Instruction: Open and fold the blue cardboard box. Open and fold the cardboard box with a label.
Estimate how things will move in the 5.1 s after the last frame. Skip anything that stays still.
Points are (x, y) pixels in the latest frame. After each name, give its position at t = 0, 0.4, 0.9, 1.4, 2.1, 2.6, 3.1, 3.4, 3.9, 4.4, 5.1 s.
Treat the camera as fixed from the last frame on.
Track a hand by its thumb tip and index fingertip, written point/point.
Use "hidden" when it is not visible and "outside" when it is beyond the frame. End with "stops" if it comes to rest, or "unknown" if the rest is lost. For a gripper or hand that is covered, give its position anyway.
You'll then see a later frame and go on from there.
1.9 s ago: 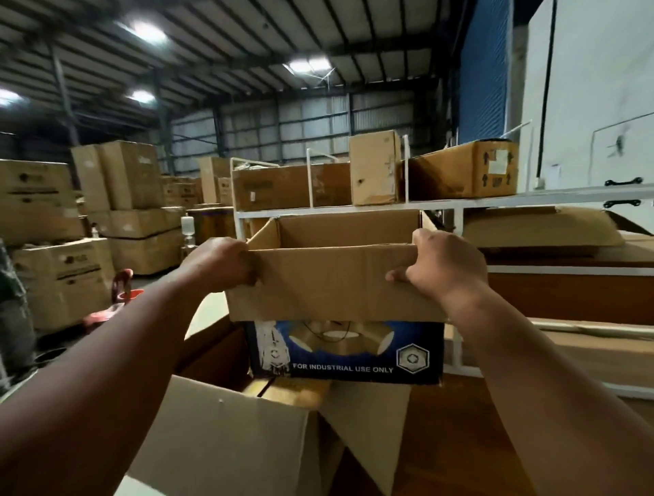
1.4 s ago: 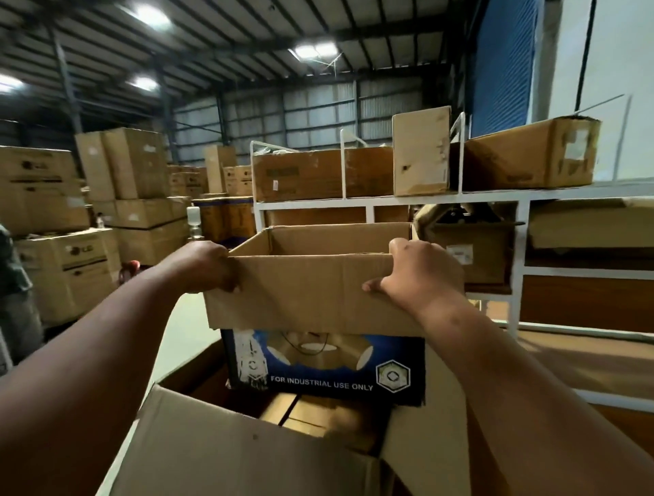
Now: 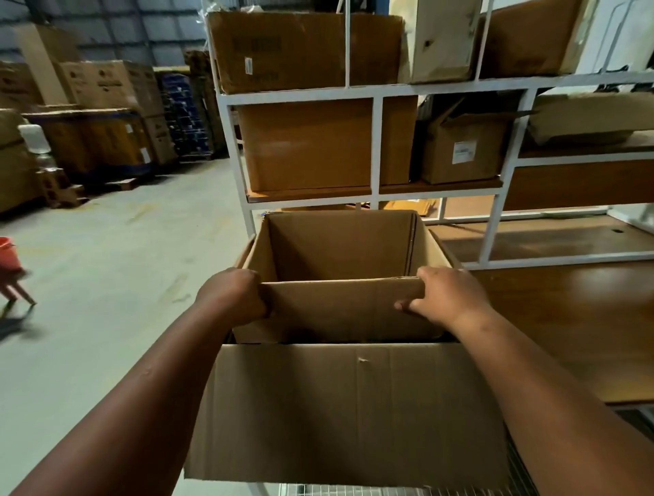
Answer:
blue printed cardboard box: (342, 291) (327, 273) stops
left hand: (266, 308)/(254, 295) (347, 301)/(326, 265) (604, 342)/(576, 301) outside outside outside outside outside outside outside outside/(629, 271)
right hand: (392, 304)/(414, 289) (370, 291)/(398, 259) (594, 327)/(611, 289) outside outside outside outside outside outside outside outside

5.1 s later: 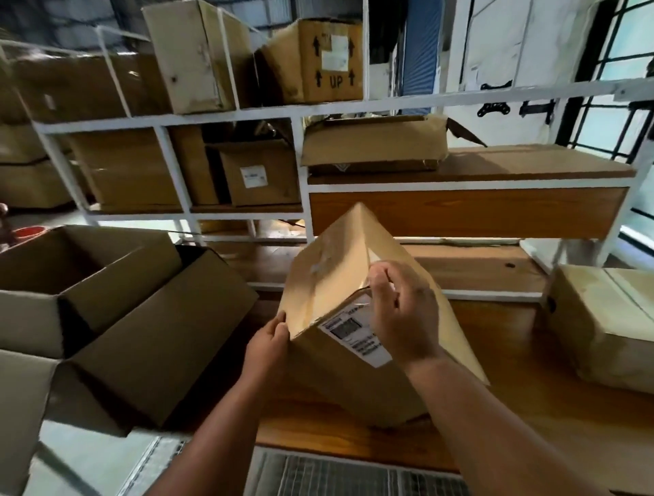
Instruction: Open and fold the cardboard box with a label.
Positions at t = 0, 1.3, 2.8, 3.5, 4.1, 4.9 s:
cardboard box with white labels: (363, 317) (408, 328) (414, 352) (421, 350) (413, 347) (405, 342)
left hand: (285, 320)/(285, 309) (368, 387)/(359, 383) (415, 344)/(413, 253) (422, 353)/(426, 347) (365, 310)/(354, 281) (371, 349)/(368, 324)
right hand: (380, 266)/(369, 272) (440, 261)/(448, 270) (447, 308)/(452, 253) (464, 359)/(459, 354) (377, 343)/(369, 282) (408, 313)/(410, 328)

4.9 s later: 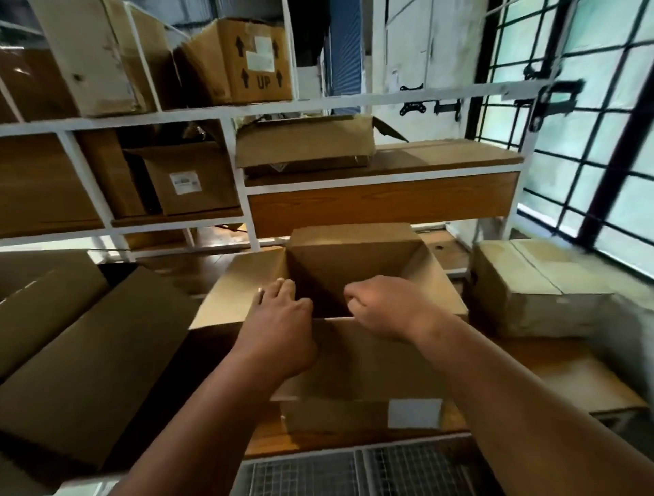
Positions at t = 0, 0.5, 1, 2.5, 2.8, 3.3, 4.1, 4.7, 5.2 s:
cardboard box with white labels: (353, 327) (356, 323) (380, 320) (328, 337) (270, 320) (43, 305) outside outside outside
left hand: (321, 338)/(316, 315) (390, 344)/(375, 331) (395, 341)/(380, 331) (286, 340)/(260, 322) (216, 308)/(183, 280) outside outside outside outside
right hand: (351, 298)/(354, 312) (377, 323)/(390, 325) (467, 229)/(479, 233) (388, 335)/(422, 309) (337, 298)/(381, 255) (117, 232)/(201, 153) outside outside outside

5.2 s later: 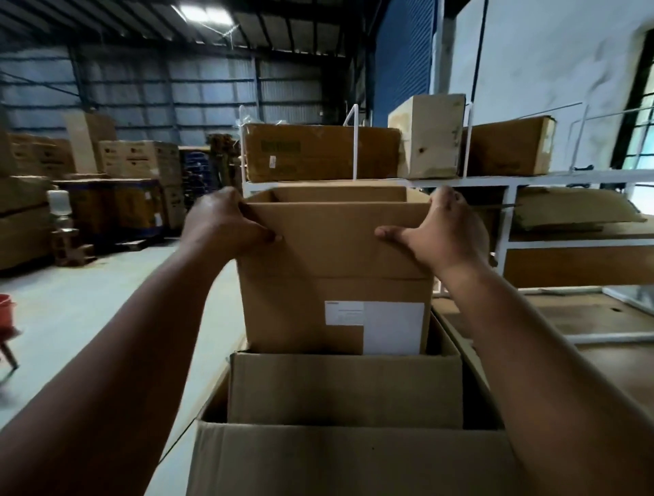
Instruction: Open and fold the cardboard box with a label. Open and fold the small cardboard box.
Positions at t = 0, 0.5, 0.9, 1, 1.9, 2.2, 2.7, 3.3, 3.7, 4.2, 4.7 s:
cardboard box with white labels: (335, 276) (347, 325) (346, 327) (345, 328) (430, 300) stops
small cardboard box: outside outside outside outside outside outside outside outside outside outside (650, 373)
left hand: (277, 234)/(249, 215) (301, 333)/(279, 319) (297, 356)/(275, 341) (305, 351)/(276, 341) outside outside outside outside outside outside outside
right hand: (373, 228)/(434, 198) (383, 337)/(426, 311) (380, 341)/(416, 324) (382, 343)/(416, 328) outside outside outside outside outside outside outside

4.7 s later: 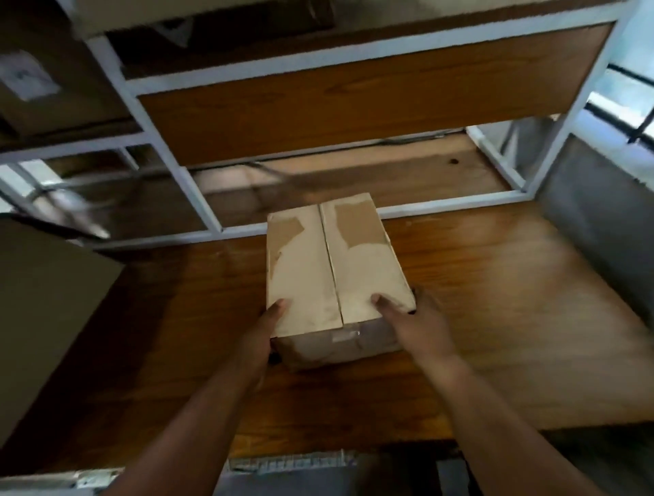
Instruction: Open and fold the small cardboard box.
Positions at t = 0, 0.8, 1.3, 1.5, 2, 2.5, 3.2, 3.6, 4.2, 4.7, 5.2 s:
small cardboard box: (335, 278) (242, 294) (235, 292) (210, 301) (211, 299) (164, 313) (175, 337) (207, 374) (172, 382) (214, 359) (215, 354)
left hand: (292, 296)/(292, 308) (211, 329)/(199, 291) (166, 314)/(199, 315) (136, 301)/(153, 299) (138, 316)/(153, 308) (78, 364)/(84, 339) (102, 354)/(90, 319) (161, 444)/(183, 353) (132, 426)/(129, 405) (163, 455)/(191, 399) (189, 414)/(209, 394)
right hand: (373, 294)/(392, 290) (257, 319)/(285, 306) (182, 328)/(213, 294) (131, 367)/(146, 338) (195, 310)/(205, 302) (35, 368)/(92, 301) (92, 419)/(139, 334) (246, 431)/(209, 343) (105, 414)/(181, 420) (224, 436)/(209, 393) (177, 360)/(168, 326)

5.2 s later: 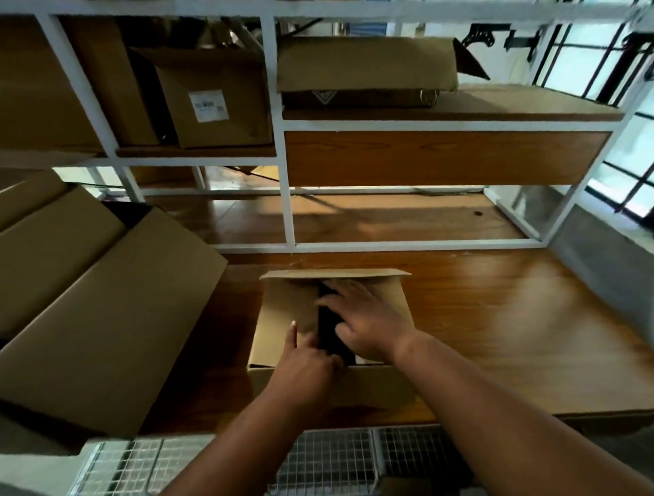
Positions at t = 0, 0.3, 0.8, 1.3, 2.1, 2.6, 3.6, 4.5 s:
small cardboard box: (332, 332) (329, 318) (332, 329) (357, 323) (350, 340) (348, 336) (333, 233) outside
left hand: (332, 370)/(339, 359) (341, 369)/(341, 362) (339, 372)/(338, 356) (365, 367)/(359, 368) (296, 380)/(292, 325) (288, 397)/(275, 363) (247, 279)/(232, 270) outside
right hand: (334, 322)/(317, 299) (333, 288)/(325, 250) (337, 304)/(332, 263) (469, 300)/(464, 283) (381, 333)/(398, 300) (361, 344)/(385, 302) (373, 271)/(389, 253) outside

